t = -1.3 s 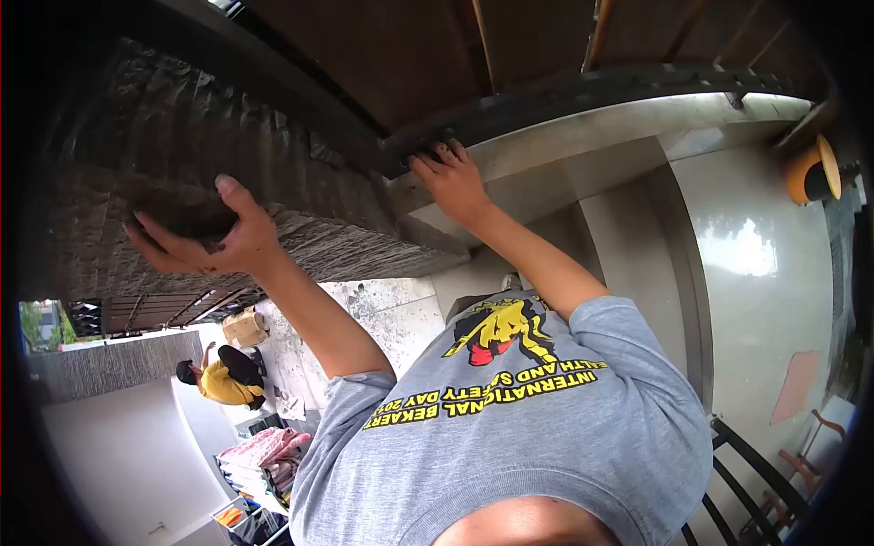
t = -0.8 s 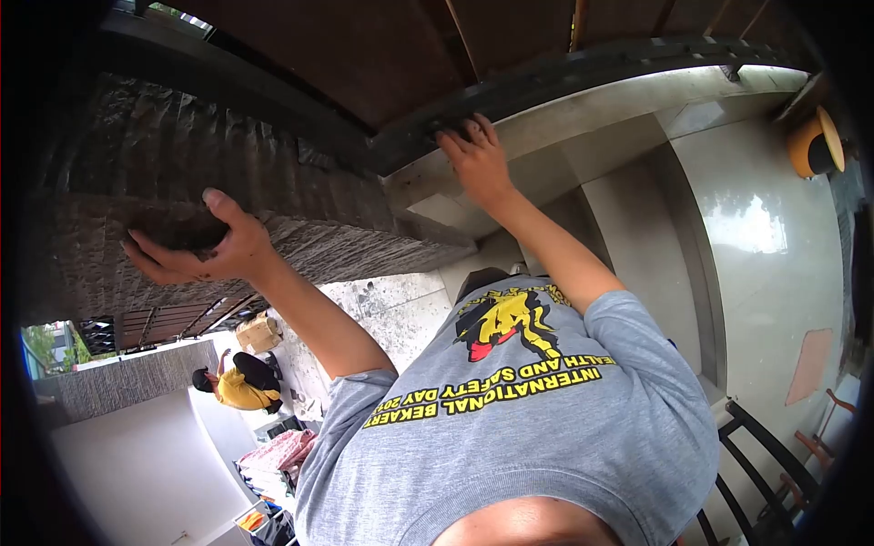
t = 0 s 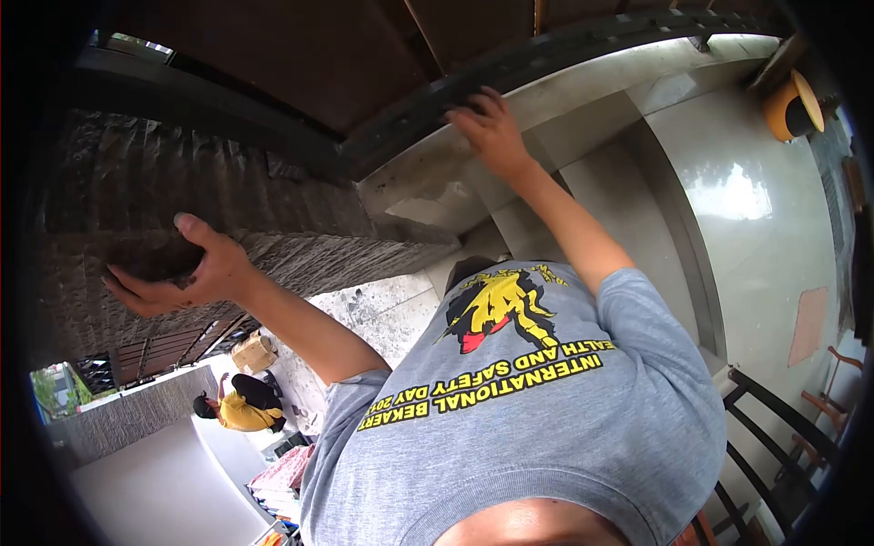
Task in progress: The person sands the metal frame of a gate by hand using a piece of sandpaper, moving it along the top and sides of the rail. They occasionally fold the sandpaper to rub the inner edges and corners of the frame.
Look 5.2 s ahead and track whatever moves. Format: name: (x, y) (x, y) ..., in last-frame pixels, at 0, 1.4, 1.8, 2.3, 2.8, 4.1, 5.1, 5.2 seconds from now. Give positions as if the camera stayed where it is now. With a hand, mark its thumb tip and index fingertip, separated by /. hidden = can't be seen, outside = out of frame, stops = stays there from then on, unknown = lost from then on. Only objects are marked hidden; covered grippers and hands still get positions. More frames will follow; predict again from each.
dark folded sandpaper: (468, 105) (448, 119) (482, 101) (489, 100) (482, 102) (512, 84) (469, 107) (465, 109)
left hand: (184, 205)/(116, 263) (183, 207)/(119, 257) (184, 204)/(119, 258) (183, 208)/(121, 258) (181, 208)/(121, 257) (182, 209)/(124, 260) (189, 209)/(132, 248) (190, 211)/(132, 246)
right hand: (469, 133)/(453, 119) (446, 141)/(431, 131) (475, 123)/(458, 109) (493, 123)/(478, 111) (498, 118)/(481, 108) (505, 106)/(489, 96) (471, 122)/(455, 110) (467, 123)/(451, 110)

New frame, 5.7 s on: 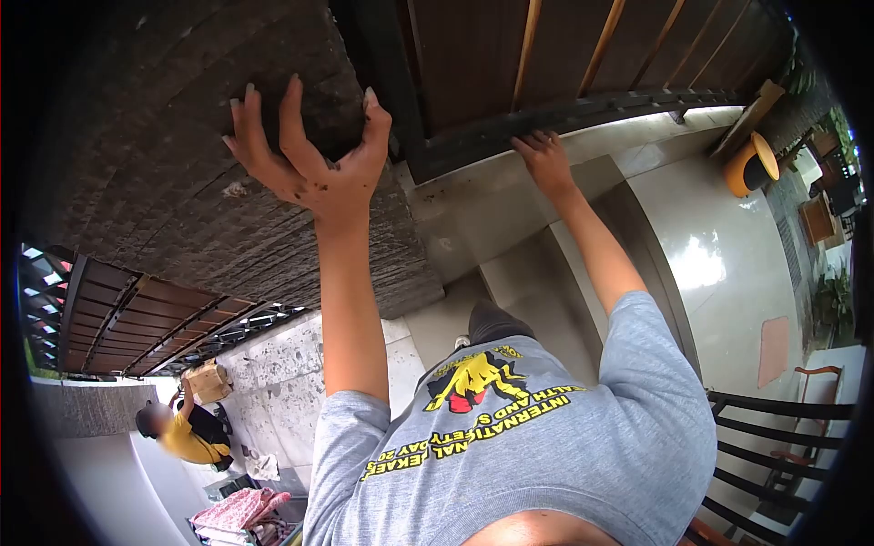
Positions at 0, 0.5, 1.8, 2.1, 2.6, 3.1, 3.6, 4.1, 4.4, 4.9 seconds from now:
dark folded sandpaper: (533, 138) (552, 134) (480, 150) (461, 160) (474, 158) (522, 141) (544, 137) (562, 130) (574, 126) (576, 125)
right hand: (529, 150)/(518, 137) (544, 147)/(533, 132) (470, 171)/(461, 157) (460, 174)/(451, 160) (468, 171)/(461, 158) (509, 157)/(503, 143) (539, 148)/(533, 135) (560, 141)/(555, 128) (583, 140)/(575, 124) (576, 138)/(569, 124)

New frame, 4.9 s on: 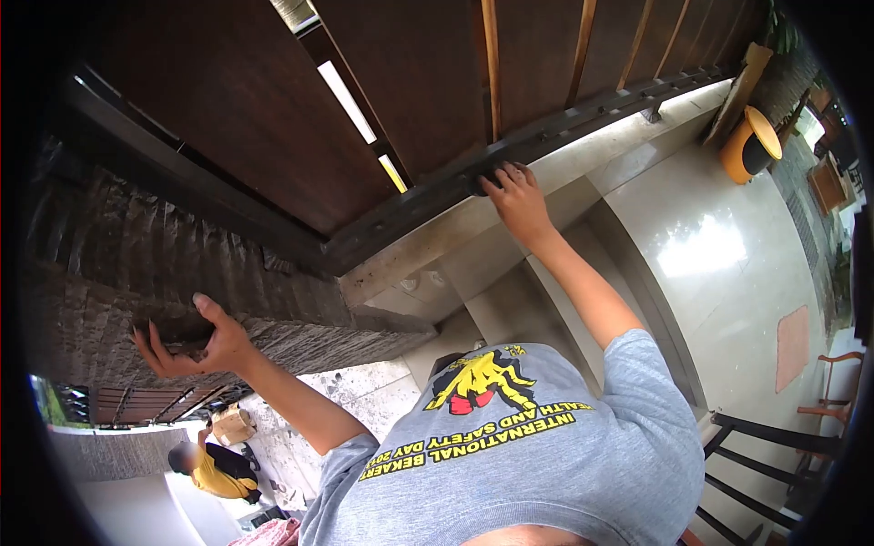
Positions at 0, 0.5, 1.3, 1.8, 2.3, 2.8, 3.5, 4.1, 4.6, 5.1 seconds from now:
dark folded sandpaper: (497, 176) (523, 165) (519, 168) (551, 153) (582, 141) (598, 133) (618, 122) (569, 171) (403, 233) (378, 245)
right hand: (499, 192)/(488, 177) (521, 181)/(514, 167) (520, 185)/(506, 172) (537, 166)/(532, 157) (568, 152)/(563, 142) (588, 141)/(584, 129) (604, 128)/(604, 118) (567, 181)/(568, 169) (413, 253)/(392, 242) (378, 265)/(361, 253)

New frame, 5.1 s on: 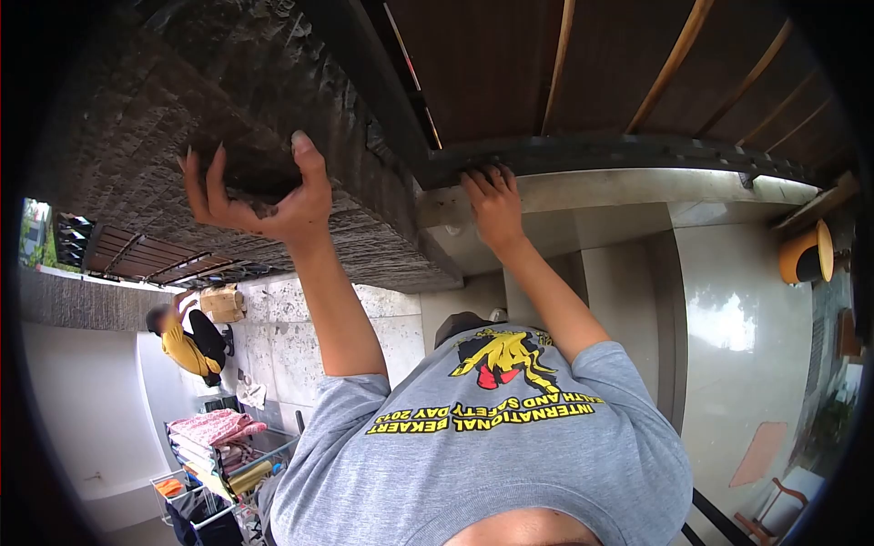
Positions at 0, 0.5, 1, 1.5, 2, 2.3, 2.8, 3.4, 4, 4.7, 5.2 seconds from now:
dark folded sandpaper: (485, 175) (490, 176) (484, 176) (514, 172) (583, 174) (634, 173) (660, 169) (685, 167) (707, 170) (725, 186) (682, 187)
left hand: (301, 134)/(217, 151) (308, 136)/(225, 147) (311, 138)/(236, 138) (307, 142)/(251, 134) (309, 140)/(242, 140) (304, 130)/(233, 142) (300, 123)/(197, 147) (307, 138)/(187, 160) (304, 137)/(186, 158) (299, 132)/(184, 158) (595, 137)/(549, 94)
right hand: (475, 194)/(465, 176) (471, 194)/(465, 173) (471, 190)/(467, 174) (506, 184)/(504, 166) (570, 181)/(571, 163) (609, 179)/(610, 162) (643, 177)/(642, 161) (675, 175)/(672, 155) (697, 176)/(696, 161) (719, 194)/(717, 177) (697, 179)/(683, 179)

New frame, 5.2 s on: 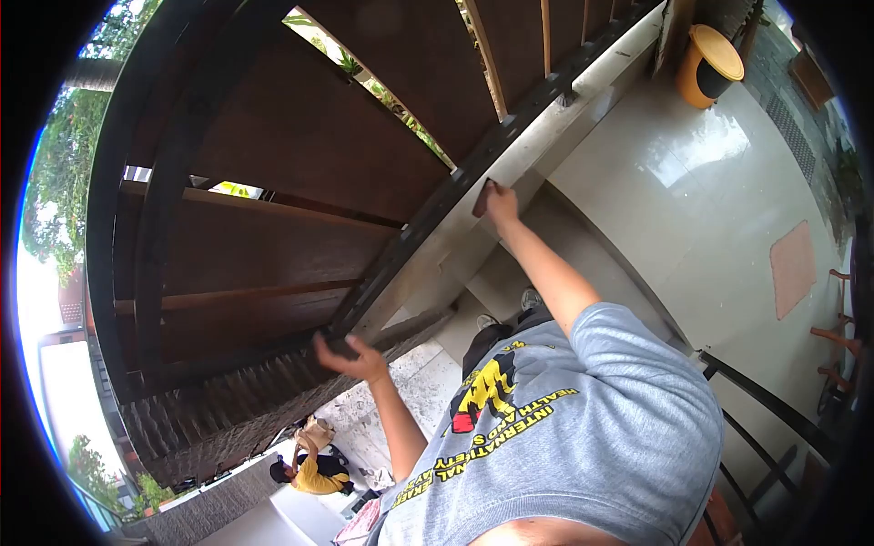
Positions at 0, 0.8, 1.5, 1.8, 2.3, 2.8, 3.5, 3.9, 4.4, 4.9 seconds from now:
dark folded sandpaper: (483, 198) (483, 171) (490, 165) (499, 159) (514, 142) (540, 113) (556, 106) (556, 102) (550, 110) (587, 74)
left hand: (347, 335)/(320, 335) (385, 273)/(382, 268) (383, 219)/(293, 208) (375, 199)/(298, 199) (401, 181)/(354, 179) (386, 130)/(350, 130) (390, 115)/(356, 113) (385, 117)/(348, 110) (384, 114)/(355, 98) (387, 115)/(357, 95)
right hand: (490, 181)/(483, 188) (479, 168)/(471, 174) (488, 162)/(494, 157) (498, 153)/(504, 148) (517, 133)/(518, 131) (535, 114)/(532, 115) (555, 99)/(537, 101) (551, 99)/(537, 104) (550, 103)/(541, 107) (582, 71)/(571, 74)

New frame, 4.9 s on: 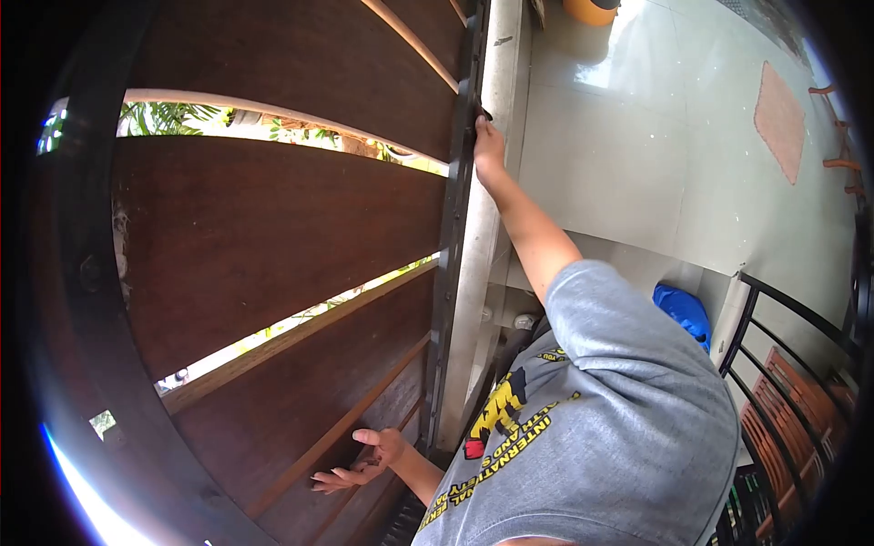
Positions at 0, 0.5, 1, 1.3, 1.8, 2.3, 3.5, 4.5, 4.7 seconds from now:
dark folded sandpaper: (483, 117) (483, 119) (480, 139) (482, 142) (481, 152) (487, 131) (478, 161) (460, 309) (460, 370)
left hand: (353, 434)/(328, 467) (349, 431)/(324, 469) (347, 430)/(323, 465) (348, 431)/(324, 466) (350, 434)/(325, 458) (350, 437)/(320, 450) (351, 438)/(324, 444) (432, 491)/(411, 492) (445, 485)/(428, 479)
right hand: (478, 123)/(467, 127) (478, 128)/(474, 132) (469, 156)/(471, 139) (479, 166)/(472, 147) (486, 176)/(469, 167) (502, 147)/(475, 143) (493, 182)/(469, 183) (474, 317)/(453, 319) (470, 371)/(456, 367)

